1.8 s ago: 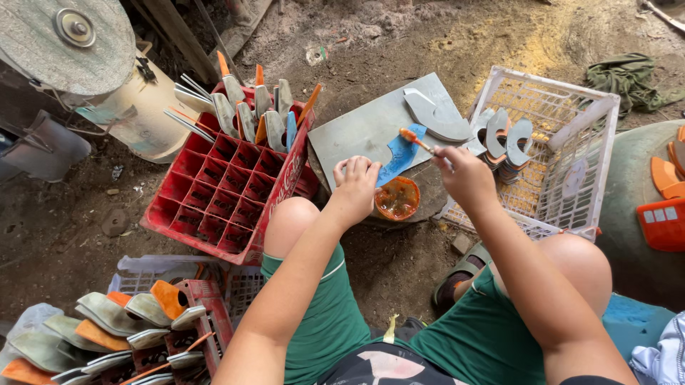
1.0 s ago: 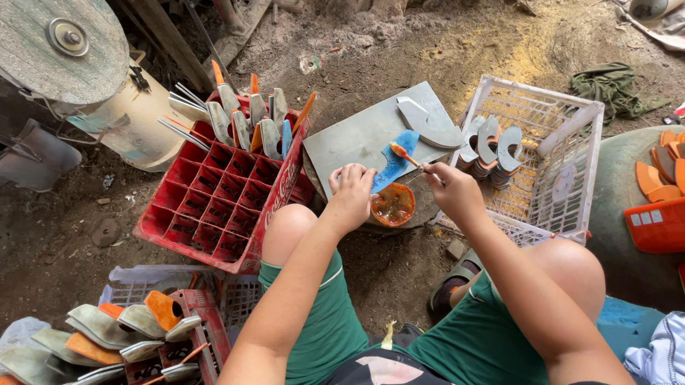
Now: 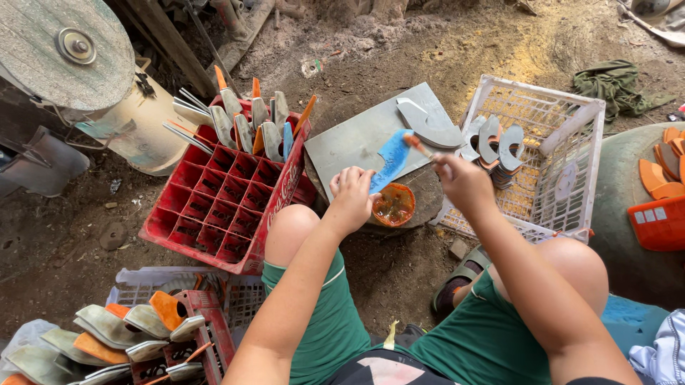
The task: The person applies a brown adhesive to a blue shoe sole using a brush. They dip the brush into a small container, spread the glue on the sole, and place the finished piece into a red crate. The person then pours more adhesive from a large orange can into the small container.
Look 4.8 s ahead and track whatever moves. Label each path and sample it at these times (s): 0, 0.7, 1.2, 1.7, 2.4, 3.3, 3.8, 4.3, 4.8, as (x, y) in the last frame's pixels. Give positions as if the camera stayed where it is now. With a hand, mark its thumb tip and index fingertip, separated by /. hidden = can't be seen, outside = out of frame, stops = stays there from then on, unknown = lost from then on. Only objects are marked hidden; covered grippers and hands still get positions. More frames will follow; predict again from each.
blue curved shoe sole piece: (393, 159) (379, 151) (377, 151) (398, 162) (378, 161) (397, 179) (382, 192) (372, 209) (384, 215)
glue brush (toothbrush): (426, 153) (412, 163) (393, 182) (420, 153) (419, 154) (456, 142) (440, 140) (410, 203) (408, 205)
left hand: (376, 196)/(373, 173) (373, 191)/(363, 168) (363, 190)/(358, 159) (380, 199)/(378, 176) (392, 154)/(404, 169) (360, 170)/(384, 184) (373, 188)/(387, 189) (381, 225)/(369, 208) (391, 227)/(383, 215)
right hand: (435, 170)/(434, 165) (425, 178)/(426, 173) (410, 189)/(411, 183) (429, 170)/(430, 167) (403, 170)/(413, 179) (444, 157)/(440, 164) (433, 166)/(430, 162) (422, 212)/(418, 201) (424, 219)/(423, 212)

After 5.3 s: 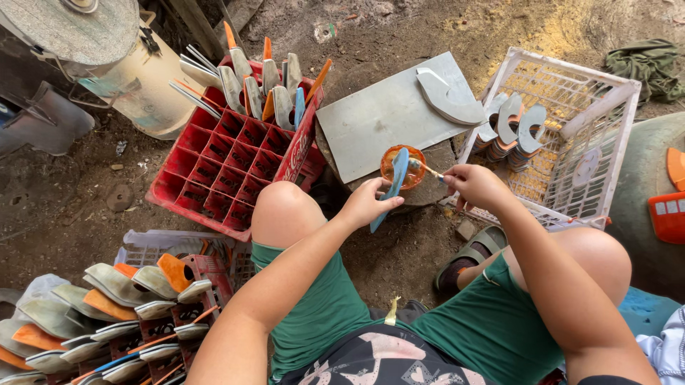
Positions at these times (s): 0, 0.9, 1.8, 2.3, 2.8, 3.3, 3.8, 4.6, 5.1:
blue curved shoe sole piece: (394, 184) (401, 164) (398, 166) (406, 152) (386, 145) (399, 121) (409, 112) (416, 126) (418, 125)
glue brush (toothbrush): (432, 172) (437, 145) (422, 170) (425, 136) (458, 115) (445, 130) (451, 134) (445, 130) (446, 123)
small orange glue container: (406, 167) (394, 167) (375, 158) (385, 146) (434, 129) (431, 145) (434, 141) stops
left hand: (402, 202)/(392, 185) (408, 192)/(392, 174) (400, 197)/(387, 177) (413, 182)/(398, 163) (398, 173)/(382, 160) (389, 152)/(384, 130) (392, 144)/(388, 123) (402, 148)/(400, 129) (398, 151)/(395, 133)
right hand: (447, 179)/(444, 182) (450, 163)/(448, 155) (441, 179)/(437, 173) (420, 152)/(430, 153) (451, 134)/(461, 136) (442, 151)/(452, 148) (450, 153)/(453, 154) (460, 144)/(455, 141) (458, 145)/(449, 138)

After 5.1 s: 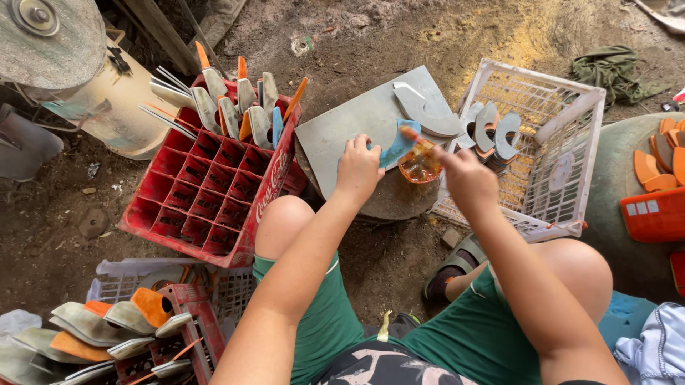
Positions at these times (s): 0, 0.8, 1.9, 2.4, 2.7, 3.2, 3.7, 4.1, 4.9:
blue curved shoe sole piece: (398, 147) (395, 145) (396, 142) (384, 135) (384, 137) (384, 137) (388, 137) (389, 139) (390, 143)
glue brush (toothbrush): (426, 145) (423, 151) (435, 140) (401, 176) (407, 166) (420, 151) (403, 168) (415, 159) (393, 174)
right hand: (440, 167)/(430, 160) (438, 167)/(434, 168) (446, 159)/(445, 157) (423, 190)/(412, 178) (431, 182)/(422, 172) (436, 172)/(430, 167) (419, 189)/(416, 179) (423, 181)/(420, 173) (420, 189)/(407, 179)

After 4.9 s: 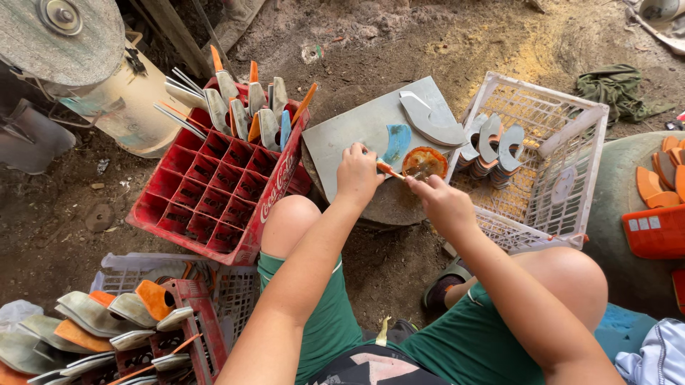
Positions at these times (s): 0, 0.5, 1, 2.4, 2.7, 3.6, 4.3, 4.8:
blue curved shoe sole piece: (396, 145) (400, 154) (407, 154) (400, 154) (399, 161) (396, 151) (402, 157) (402, 161)
glue brush (toothbrush): (398, 175) (425, 154) (445, 173) (428, 152) (422, 162) (443, 141) (436, 176) (441, 147)
left hand: (382, 177)/(375, 161) (385, 183)/(381, 165) (406, 181)/(392, 164) (385, 146)/(407, 156) (385, 149)/(407, 160) (387, 149)/(406, 159) (401, 154)/(408, 163) (402, 154)/(408, 166)
right hand: (425, 191)/(412, 181) (439, 169)/(437, 166) (454, 187)/(461, 185) (445, 168)/(444, 158) (440, 177)/(440, 168) (452, 160)/(454, 152) (457, 184)/(456, 186) (455, 163)/(463, 159)

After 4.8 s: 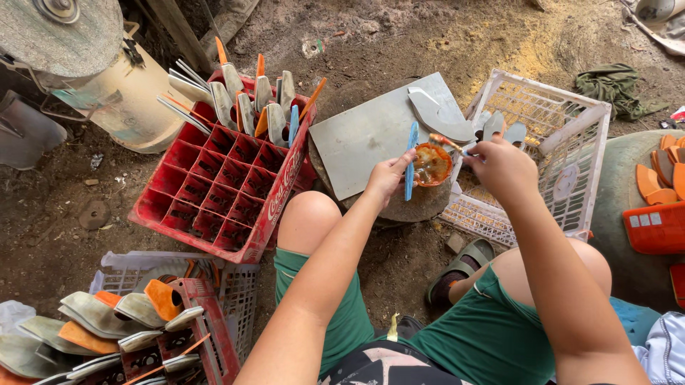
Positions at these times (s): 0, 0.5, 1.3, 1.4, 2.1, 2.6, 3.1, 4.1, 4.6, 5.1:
blue curved shoe sole piece: (411, 158) (405, 169) (401, 146) (400, 146) (409, 149) (409, 143) (411, 147) (414, 162) (413, 155) (407, 151)
glue brush (toothbrush): (453, 145) (437, 149) (451, 141) (439, 147) (445, 134) (452, 145) (433, 152) (437, 159) (435, 164) (447, 151)
small orange glue container: (430, 165) (413, 166) (447, 168) stops
left hand: (412, 152)/(417, 163) (406, 158)/(407, 165) (389, 141)/(410, 152) (388, 140)/(409, 150) (397, 145)/(416, 155) (393, 143)/(413, 152) (385, 139)/(417, 156) (386, 147)/(420, 161) (389, 142)/(418, 160) (392, 143)/(412, 159)
right hand: (467, 161)/(474, 158) (447, 167)/(448, 163) (449, 159)/(457, 155) (447, 161)/(452, 154) (448, 153)/(453, 149) (452, 155)/(460, 149) (450, 165)/(453, 160) (454, 171)/(461, 175) (455, 177)/(461, 173) (463, 166)/(469, 166)

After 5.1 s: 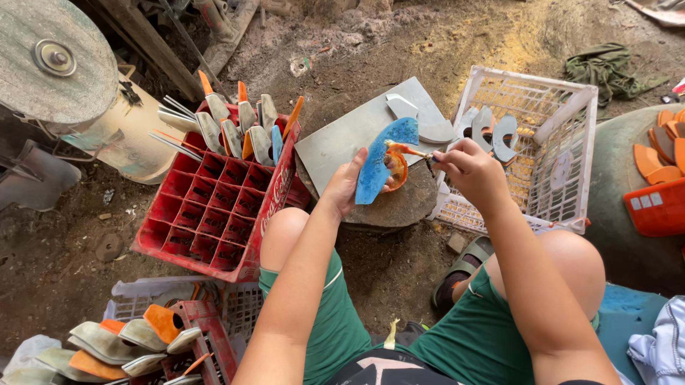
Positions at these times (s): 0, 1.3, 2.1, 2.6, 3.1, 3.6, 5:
blue curved shoe sole piece: (379, 156) (372, 144) (362, 137) (365, 140) (345, 131) (350, 129) (337, 133)
glue brush (toothbrush): (415, 152) (435, 138) (387, 186) (387, 173) (381, 192) (389, 170) (417, 151)
left hand: (361, 150)/(385, 163) (352, 144)/(382, 149) (343, 141)/(374, 146) (345, 142)/(373, 146) (330, 137)/(358, 136) (334, 136)/(360, 135) (317, 141)/(347, 136)
right hand: (432, 165)/(438, 164) (439, 154)/(445, 149) (407, 190)/(406, 190) (409, 182)/(410, 180) (404, 198)/(399, 193) (407, 184)/(410, 184) (427, 168)/(432, 160)

